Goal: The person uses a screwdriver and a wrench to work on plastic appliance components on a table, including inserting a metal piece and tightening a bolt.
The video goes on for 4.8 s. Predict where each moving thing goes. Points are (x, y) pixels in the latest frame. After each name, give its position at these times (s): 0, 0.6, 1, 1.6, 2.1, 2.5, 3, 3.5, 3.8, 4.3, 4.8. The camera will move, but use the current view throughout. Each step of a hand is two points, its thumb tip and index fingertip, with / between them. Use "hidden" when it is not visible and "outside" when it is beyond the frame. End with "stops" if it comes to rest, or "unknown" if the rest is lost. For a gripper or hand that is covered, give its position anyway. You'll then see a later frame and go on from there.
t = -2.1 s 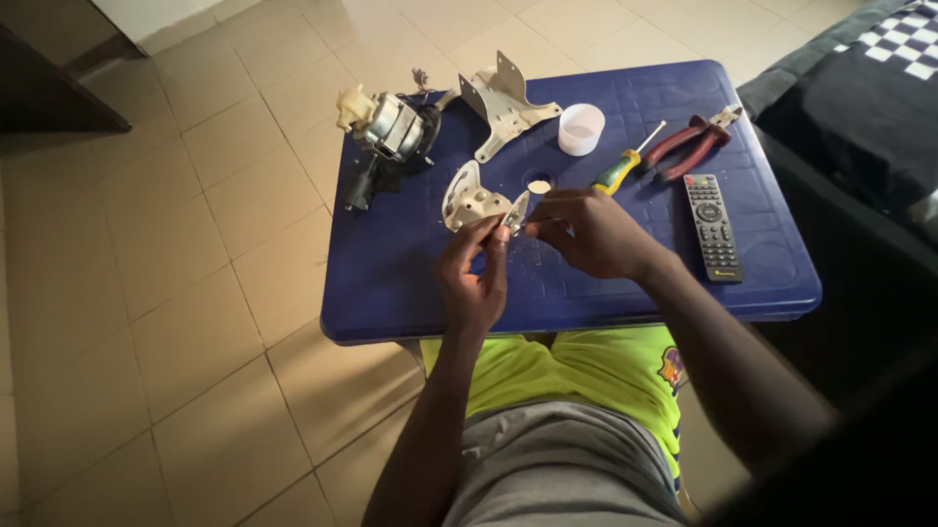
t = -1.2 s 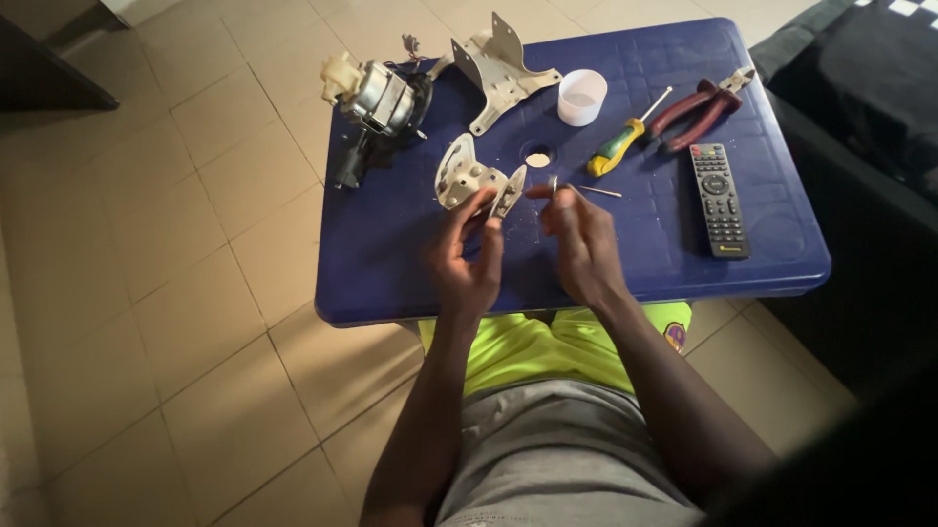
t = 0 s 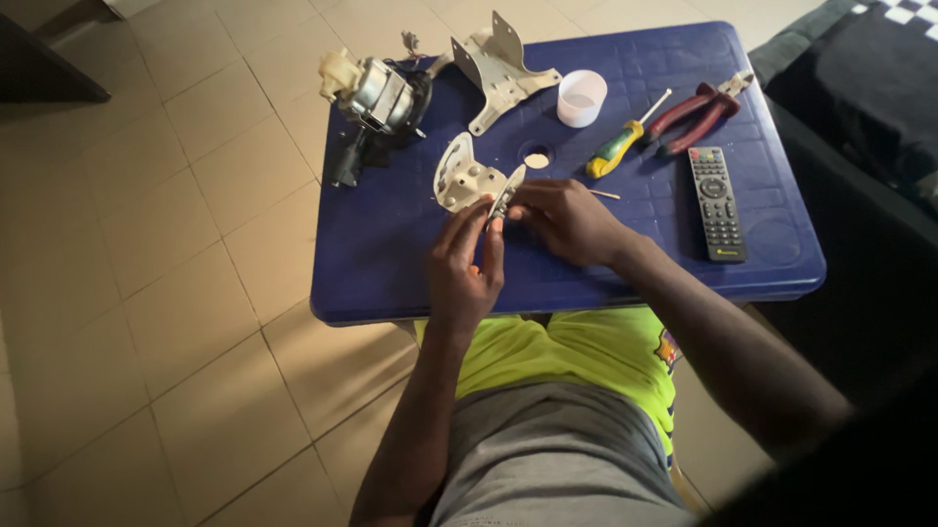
small cream perforated U-shaped bracket: (475, 180) (471, 179) (485, 156) (478, 141) (477, 139) (479, 145) stops
small silver wrench: (509, 206) (504, 206) (519, 179) hidden hidden hidden hidden hidden hidden hidden hidden
left hand: (495, 223)/(492, 202) (493, 224)/(488, 200) (514, 193)/(507, 189) (553, 122)/(580, 98) (550, 110)/(577, 134) (549, 103)/(572, 115) (532, 90)/(582, 108) (558, 111)/(585, 119) (556, 106)/(592, 110) (567, 118)/(591, 109) (559, 127)/(588, 119)
right hand: (517, 215)/(516, 210) (521, 217)/(499, 201) (534, 197)/(521, 183) (533, 190)/(523, 176) (543, 199)/(535, 188) (556, 195)/(534, 177) (536, 189)/(548, 174) (537, 190)/(529, 183) (533, 185)/(535, 174) (539, 193)/(539, 184) (543, 200)/(531, 191)

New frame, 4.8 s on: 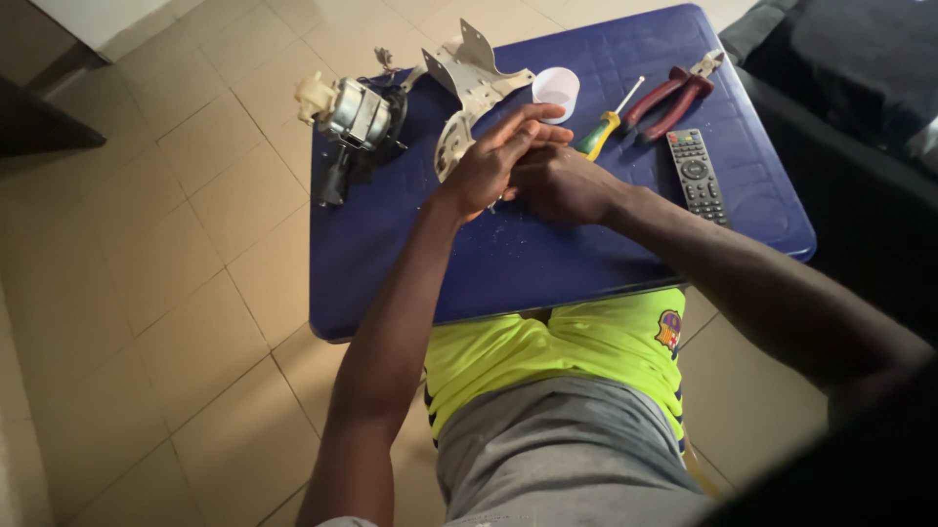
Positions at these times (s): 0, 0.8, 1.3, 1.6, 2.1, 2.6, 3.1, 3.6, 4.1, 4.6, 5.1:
small cream perforated U-shaped bracket: (459, 149) (483, 169) (481, 173) (484, 177) (477, 183) stops
small silver wrench: hidden (543, 198) (551, 211) (554, 224) (545, 225) (541, 227) (538, 223) (544, 217) stops
left hand: (530, 129)/(558, 118) (490, 181)/(480, 141) (503, 208)/(503, 180) (504, 216)/(501, 186) (505, 211)/(506, 188) (498, 216)/(510, 195) (506, 210)/(508, 187) stops
right hand: (524, 202)/(511, 193) (527, 205)/(539, 196) (515, 206)/(521, 195) (514, 210)/(516, 199) (518, 209)/(520, 194) (517, 205)/(521, 192) (519, 201)/(523, 187) stops

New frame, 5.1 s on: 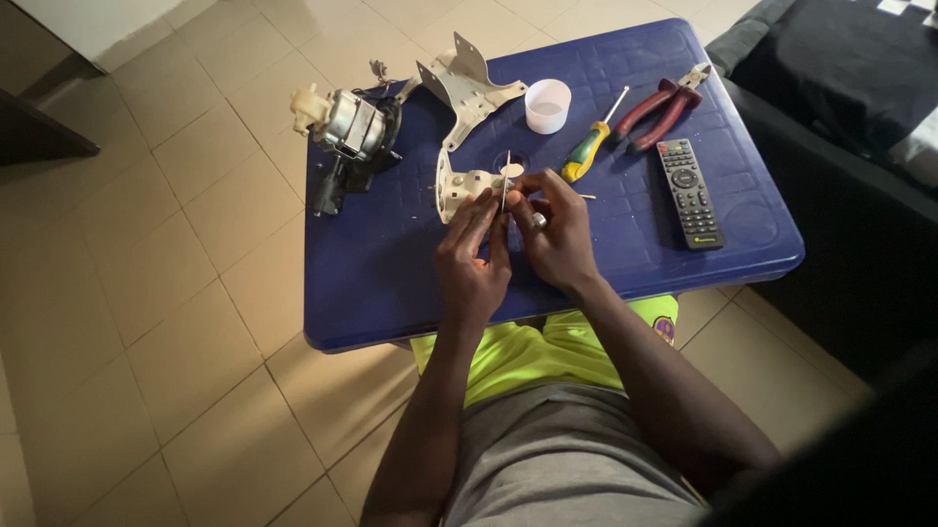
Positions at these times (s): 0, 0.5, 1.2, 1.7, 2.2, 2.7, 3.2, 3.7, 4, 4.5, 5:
small silver wrench: (539, 220) (533, 201) (577, 240) (545, 264) (540, 205) (513, 214) (516, 262) (524, 257) (526, 254) (527, 270) (523, 258)
left hand: (500, 219)/(499, 191) (502, 217)/(497, 191) (501, 217)/(495, 198) (501, 219)/(493, 196) (498, 218)/(492, 193) (500, 216)/(502, 195) (485, 233)/(505, 199) (502, 217)/(504, 197) (499, 216)/(505, 196) (497, 218)/(505, 195) (496, 229)/(505, 198)
right hand: (508, 193)/(511, 189) (507, 179)/(515, 171) (548, 228)/(550, 228) (523, 252)/(516, 240) (548, 221)/(550, 211) (515, 224)/(521, 221) (510, 218)/(519, 228) (515, 224)/(519, 223) (510, 220)/(517, 220) (512, 216)/(519, 226) (510, 212)/(515, 224)

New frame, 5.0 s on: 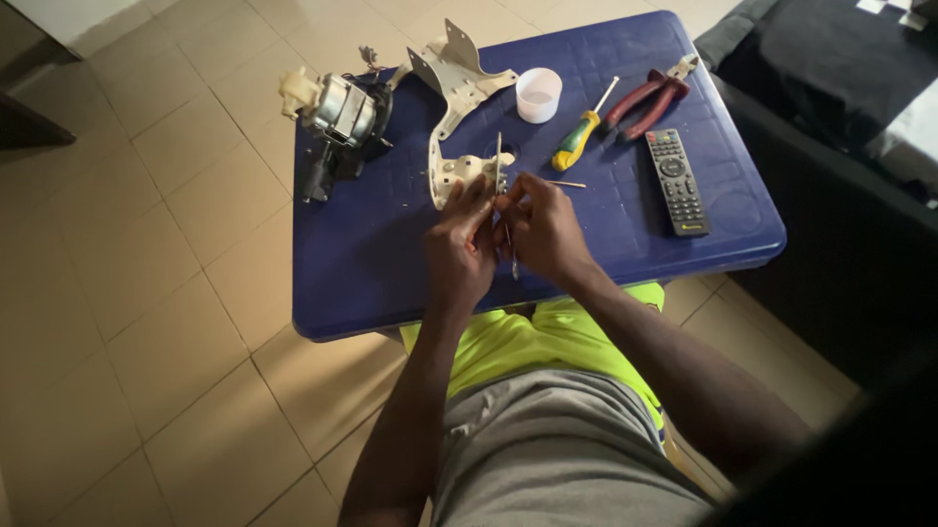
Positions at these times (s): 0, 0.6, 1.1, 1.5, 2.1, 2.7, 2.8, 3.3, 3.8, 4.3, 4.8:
small silver wrench: (511, 246) (512, 190) (538, 173) (539, 172) (537, 164) (527, 158) (531, 159) (522, 178) (506, 190) (501, 190) (522, 213)
left hand: (484, 216)/(493, 185) (494, 200)/(492, 171) stops
right hand: (498, 200)/(503, 211) (510, 195)/(516, 203) (501, 186)/(506, 180) (501, 183)/(505, 177) (500, 172)/(505, 170) (502, 163)/(503, 166) (509, 173)/(508, 176) (533, 199)/(525, 181) (511, 206)/(505, 194) (507, 198)/(507, 213) (501, 182)/(508, 200)

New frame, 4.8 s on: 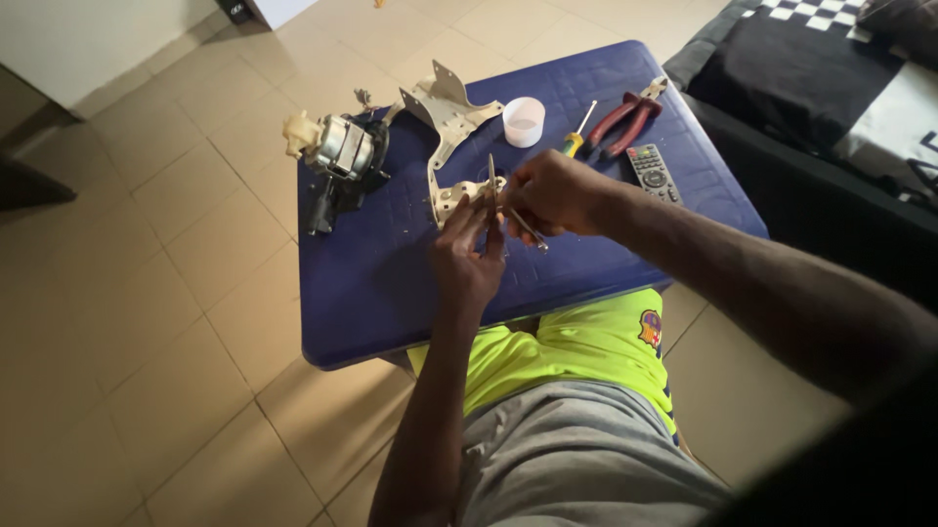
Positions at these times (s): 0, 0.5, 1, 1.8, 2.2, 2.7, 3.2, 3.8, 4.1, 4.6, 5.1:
small silver wrench: (526, 227) (525, 246) (514, 240) (531, 241) (521, 207) (527, 166) (534, 181) (542, 200) (538, 208) (528, 212) (522, 211)
right hand: (505, 199)/(512, 216) (506, 208)/(510, 219) (504, 209)/(509, 223) (506, 202)/(514, 222) (524, 200)/(526, 210) (502, 184)/(504, 179) (498, 193)/(500, 184) (499, 190)/(499, 184) stops

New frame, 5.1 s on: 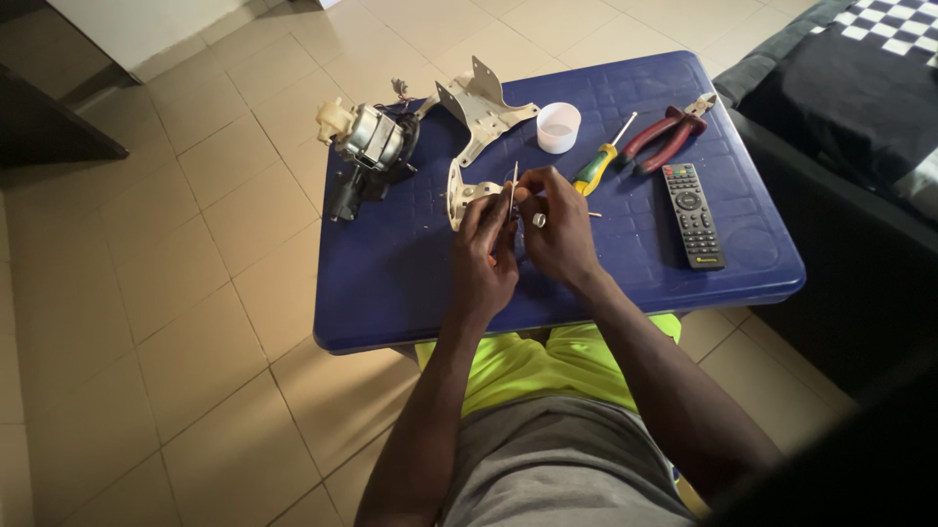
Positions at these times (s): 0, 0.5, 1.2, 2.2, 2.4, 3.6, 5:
small cream perforated U-shaped bracket: (479, 196) (471, 195) (458, 204) (461, 202) (463, 201) (460, 198) (485, 213)
small silver wrench: (539, 220) (557, 161) (497, 211) (496, 203) (497, 203) (504, 191) (543, 196)
left hand: (506, 228)/(512, 186) (485, 230)/(490, 195) (494, 226)/(486, 204) (498, 221)/(494, 205) (497, 221)/(495, 206) (486, 218)/(485, 207) (449, 218)/(463, 178)
right hand: (517, 190)/(523, 185) (557, 177)/(551, 178) (522, 207)/(507, 204) (516, 197)/(511, 193) (514, 199)/(500, 192) (504, 193)/(515, 175) (516, 223)/(533, 198)

